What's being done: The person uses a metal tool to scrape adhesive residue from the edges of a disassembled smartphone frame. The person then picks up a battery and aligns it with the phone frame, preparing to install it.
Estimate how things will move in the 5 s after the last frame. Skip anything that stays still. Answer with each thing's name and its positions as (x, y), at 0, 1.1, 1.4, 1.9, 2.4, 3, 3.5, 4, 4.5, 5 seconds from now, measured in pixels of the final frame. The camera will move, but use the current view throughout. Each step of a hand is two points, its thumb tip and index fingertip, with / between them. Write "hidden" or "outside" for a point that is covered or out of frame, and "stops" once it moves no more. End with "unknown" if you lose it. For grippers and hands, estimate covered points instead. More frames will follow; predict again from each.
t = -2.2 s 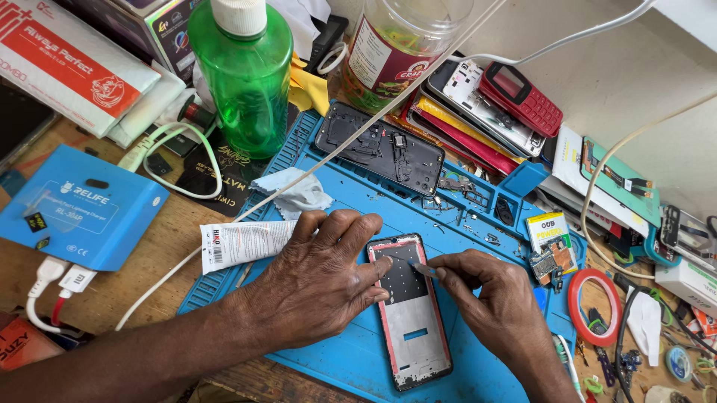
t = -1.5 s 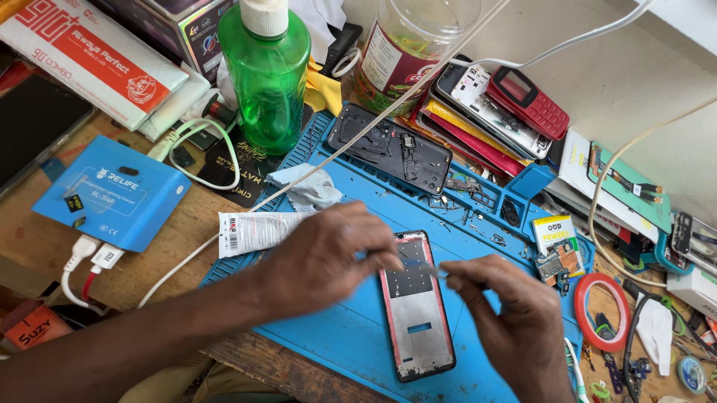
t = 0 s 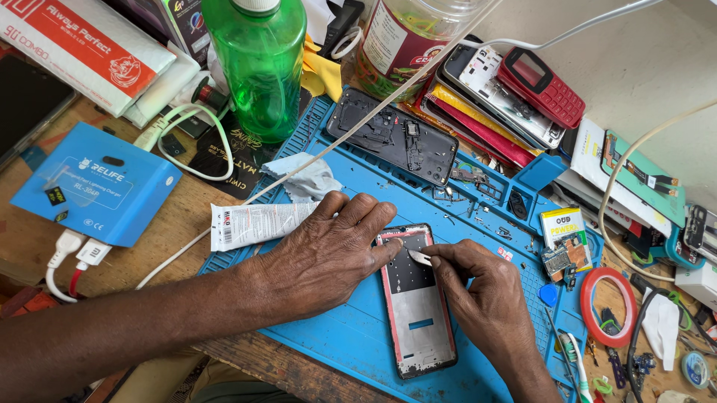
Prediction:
small metal scalpel blade: (421, 259) (411, 251) (420, 261) (435, 277) hidden hidden hidden (465, 328) stops
left hand: (371, 260)/(384, 246) (370, 262)/(391, 243) (383, 257)/(388, 240) (394, 264)/(386, 251) (375, 313)/(379, 311) (411, 301)/(396, 290) (418, 310)/(406, 298) (408, 265)/(416, 230) (402, 263)/(418, 221) (435, 247)/(424, 235)
right hand: (435, 262)/(427, 252) (416, 255)/(422, 249) (422, 257)/(426, 266) (442, 287)/(444, 286) (469, 337)/(485, 303) (448, 331)/(458, 313) (432, 324)/(442, 315) (464, 245)/(469, 240) (455, 242)/(460, 236) (457, 253)/(455, 249)

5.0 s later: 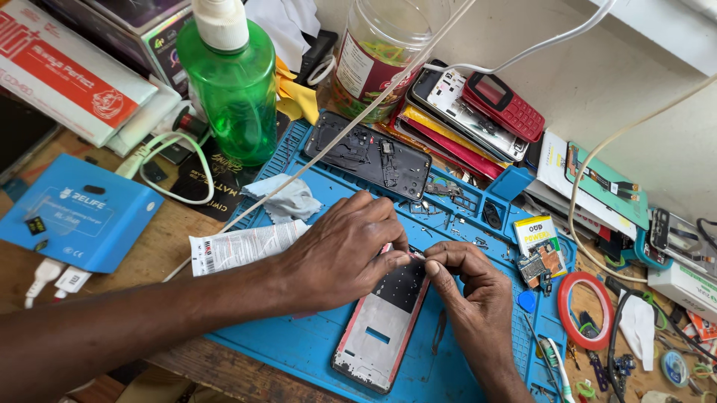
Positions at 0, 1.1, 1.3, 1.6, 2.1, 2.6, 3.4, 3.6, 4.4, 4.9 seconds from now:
left hand: (404, 264)/(395, 253) (416, 264)/(399, 264) (406, 254)/(393, 251) (400, 254)/(391, 246) (400, 263)/(398, 251) (394, 252)/(392, 236) (388, 262)/(392, 249) (388, 261)/(390, 249) (378, 267)/(400, 251) (384, 263)/(401, 251)
right hand: (429, 268)/(427, 264) (423, 277)/(429, 267) (426, 275)/(433, 266) (429, 274)/(435, 265) (428, 274)/(433, 267) (430, 264)/(435, 258) (421, 261)/(426, 253) (421, 263)/(426, 254) (421, 262)/(426, 252) (427, 258)/(428, 243)

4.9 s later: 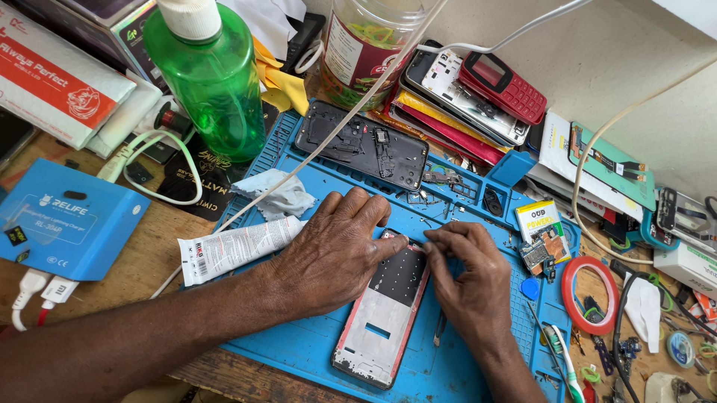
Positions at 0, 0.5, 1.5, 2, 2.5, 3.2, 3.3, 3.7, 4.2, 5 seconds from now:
thin metal tweezers: (543, 335) (543, 335) (543, 335) (543, 335) (562, 323) (584, 310) (548, 294) (507, 250) (470, 246) (464, 245)
left hand: (383, 256)/(400, 243) (380, 257)/(400, 234) (382, 266)/(409, 242) (388, 264)/(408, 240) (398, 261)/(403, 241) (386, 254)/(388, 242) (384, 268)/(390, 255) (384, 285)/(378, 276) (386, 288)/(373, 282) (383, 284)/(364, 284)
right hand: (428, 248)/(429, 232) (428, 341)/(432, 311) (458, 327)/(461, 312) (458, 327)/(461, 310) (610, 377)/(615, 359) (580, 340)/(577, 329) (544, 323)/(558, 286) (467, 259)/(470, 251) (435, 254)/(435, 243) (430, 253)/(430, 241)

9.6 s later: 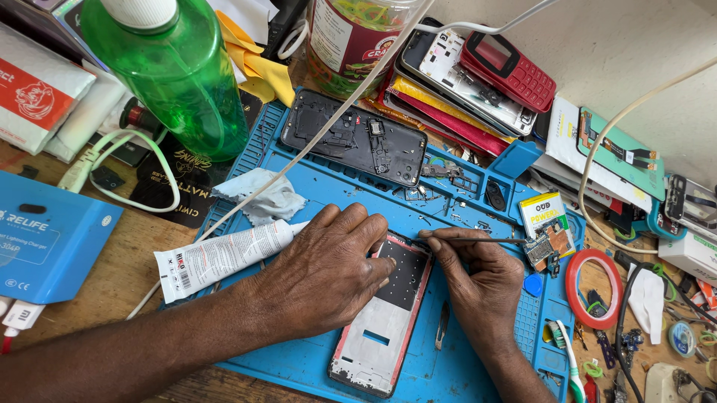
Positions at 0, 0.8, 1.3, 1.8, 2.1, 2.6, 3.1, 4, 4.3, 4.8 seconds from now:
left hand: (380, 287)/(363, 283) (378, 286)/(362, 285) (378, 285)/(361, 284) (378, 287)/(362, 284) (380, 286)/(377, 274) (391, 284)/(399, 249) (388, 286)/(386, 260) stops

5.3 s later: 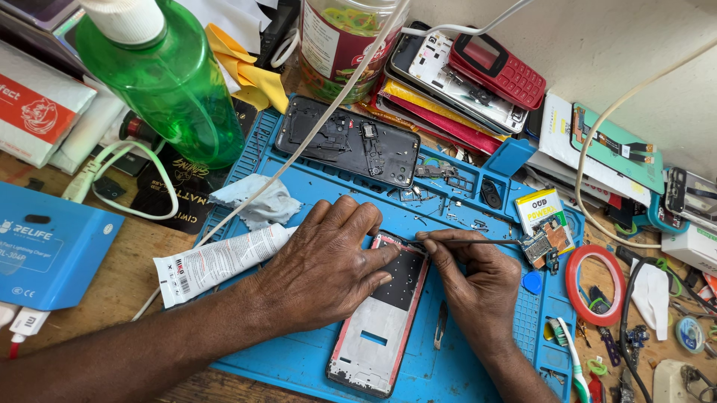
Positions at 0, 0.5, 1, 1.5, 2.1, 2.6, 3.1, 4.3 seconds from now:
red-edged smartphone frame: (379, 316) (379, 316) (379, 316) (379, 316) (379, 316) (379, 316) (379, 316) (409, 322)
thin metal tweezers: (465, 241) (465, 240) (463, 241) (462, 239) (461, 238) (462, 237) (463, 238) (622, 248)
left hand: (385, 286)/(393, 254) (389, 284)/(396, 250) (388, 280)/(396, 247) (387, 280)/(396, 247) (387, 280)/(396, 248) (388, 280)/(397, 247) (389, 281)/(397, 248) (389, 353)/(456, 275)
right hand: (430, 246)/(432, 234) (430, 245)/(431, 233) (428, 247)/(430, 235) (428, 246)/(429, 234) (427, 245)/(429, 233) (428, 244)/(429, 232) (429, 244)/(430, 232) (571, 233)/(580, 230)

